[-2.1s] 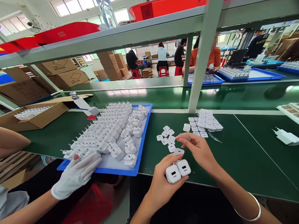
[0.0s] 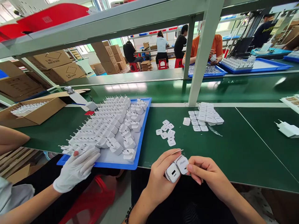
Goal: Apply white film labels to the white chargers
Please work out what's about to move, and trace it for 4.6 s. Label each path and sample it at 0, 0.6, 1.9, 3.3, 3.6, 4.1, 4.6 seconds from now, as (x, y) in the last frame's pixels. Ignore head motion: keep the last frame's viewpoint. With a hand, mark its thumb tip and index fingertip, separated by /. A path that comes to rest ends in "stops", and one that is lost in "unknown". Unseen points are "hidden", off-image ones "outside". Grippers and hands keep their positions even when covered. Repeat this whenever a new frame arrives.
pair of white chargers: (177, 169) (177, 173) (174, 171) (117, 175) (116, 168) (114, 157) (119, 178)
white film label: (183, 165) (185, 168) (181, 169) hidden hidden hidden (130, 170)
white film label: (178, 151) (180, 156) (178, 155) (123, 155) hidden hidden hidden
left hand: (180, 169)/(182, 155) (181, 171)/(185, 160) (187, 180)/(183, 162) (109, 172)/(123, 160) (112, 160)/(119, 158) (112, 160)/(123, 155) (121, 176)/(130, 161)
right hand: (186, 163)/(189, 177) (185, 165)/(193, 178) (177, 159)/(189, 173) (173, 168)/(182, 182) (171, 168)/(181, 181) (174, 168)/(183, 182) (166, 167)/(165, 156)

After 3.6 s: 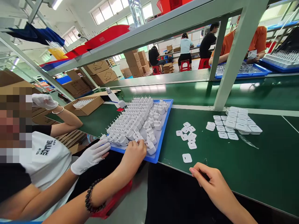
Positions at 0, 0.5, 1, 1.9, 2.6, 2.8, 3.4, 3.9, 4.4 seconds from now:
pair of white chargers: (141, 155) (140, 147) (147, 162) (179, 162) (189, 165) (190, 165) (190, 167) (190, 167) (188, 164)
white film label: hidden hidden (155, 158) (184, 157) (194, 160) (195, 159) (194, 160) (194, 160) (192, 158)
white film label: (187, 158) (187, 158) (186, 159) (190, 172) (191, 173) (190, 170) (189, 172) (189, 170) (185, 167)
white film label: hidden hidden hidden (177, 145) (188, 147) (189, 147) (189, 148) (189, 149) (186, 147)
left hand: (138, 148)/(143, 149) (138, 148)/(147, 146) (148, 161)/(156, 150) (181, 161)/(183, 150) (190, 165)/(193, 153) (191, 165)/(194, 152) (190, 166)/(193, 153) (188, 164)/(193, 153) (188, 164)/(192, 152)
right hand: (191, 167)/(202, 183) (194, 168)/(203, 184) (185, 166)/(185, 155) (192, 171)/(193, 181) (194, 169)/(195, 187) (194, 168)/(195, 186) (192, 169)/(199, 190) (190, 168)/(198, 189) (186, 166)/(193, 189)

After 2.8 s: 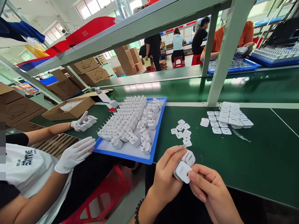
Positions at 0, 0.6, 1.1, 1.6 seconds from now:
right hand: (189, 169)/(191, 186) (186, 169)/(194, 191) (185, 168)/(194, 189) (180, 167)/(188, 190)

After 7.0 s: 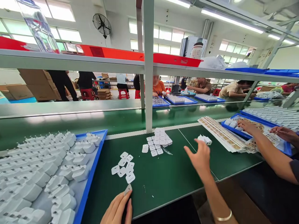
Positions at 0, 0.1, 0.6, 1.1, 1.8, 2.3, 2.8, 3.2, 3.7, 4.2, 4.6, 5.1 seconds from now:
white charger: (201, 139) (201, 139) (194, 142) (151, 199) (129, 217) (130, 218) (127, 221) (129, 223) (129, 220) (126, 217) outside outside
white charger: (207, 141) (207, 141) (198, 144) (153, 193) (138, 202) (138, 201) (135, 198) (137, 201) (138, 199) (135, 196) (124, 207) (114, 209)
white film label: (129, 187) (129, 186) (132, 185) (155, 174) (146, 183) (153, 187) (152, 196) (145, 201) (145, 201) (141, 199) (130, 208) (123, 207)
right hand: (183, 146)/(190, 142) (193, 140)/(206, 135) (194, 143)/(198, 139) (155, 204)/(151, 185) (151, 202)/(150, 182) (155, 180)/(153, 183) (153, 192)/(157, 201) (147, 197)/(155, 211) (145, 194)/(156, 209) (142, 195)/(158, 206) (128, 198)/(142, 202) (131, 180)/(132, 174)

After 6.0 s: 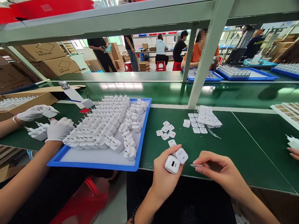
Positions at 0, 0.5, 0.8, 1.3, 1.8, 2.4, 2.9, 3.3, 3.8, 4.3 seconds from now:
white charger: (172, 164) (175, 166) (178, 167) (179, 171) (181, 173) (182, 173) (182, 172) (182, 172) (180, 170) (177, 168)
white charger: (181, 156) (184, 156) (185, 156) (185, 157) (186, 159) (187, 159) (187, 158) (187, 159) stops
white film label: (181, 156) (184, 156) (185, 156) (185, 157) (186, 159) (187, 159) (187, 158) (187, 159) stops
white film label: (196, 166) (202, 158) (197, 172) (182, 173) (183, 173) (184, 172) (183, 172) (183, 172) (181, 170) (177, 168)
left hand: (184, 162)/(182, 148) (184, 162)/(183, 148) (184, 164)/(184, 149) (186, 167)/(185, 152) (184, 167)/(187, 155) (185, 167)/(189, 155) (185, 167)/(190, 156) (185, 167)/(190, 156) (186, 167)/(187, 154) (192, 167)/(189, 154)
right hand: (194, 165)/(193, 165) (200, 158)/(198, 151) (194, 172)/(192, 176) (183, 172)/(190, 178) (183, 176)/(192, 177) (184, 175)/(194, 178) (183, 172)/(193, 177) (182, 172)/(194, 179) (180, 168)/(192, 176) (194, 163)/(197, 179)

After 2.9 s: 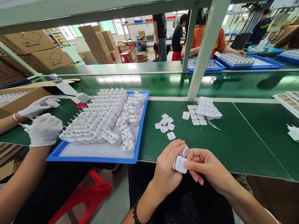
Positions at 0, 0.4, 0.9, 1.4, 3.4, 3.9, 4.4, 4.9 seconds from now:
white charger: (180, 164) (180, 164) (178, 162) (175, 160) (119, 186) (53, 158) hidden hidden
white charger: (185, 151) (185, 152) (185, 152) (186, 153) (150, 165) (88, 157) hidden hidden
white film label: (185, 151) (185, 152) (185, 152) (186, 153) (142, 165) hidden hidden hidden
white film label: (181, 164) (181, 164) (179, 162) (175, 160) (119, 183) hidden hidden hidden
left hand: (183, 159)/(188, 148) (183, 159)/(188, 148) (184, 159)/(185, 147) (190, 159)/(187, 146) (135, 184)/(117, 166) (61, 154)/(59, 150) (63, 150)/(69, 134) (51, 154)/(50, 144)
right hand: (181, 164)/(191, 169) (180, 164)/(192, 170) (178, 161)/(190, 168) (192, 155)/(195, 170) (151, 161)/(150, 161) (86, 162)/(84, 155) (82, 160)/(85, 154) (41, 165)/(46, 154)

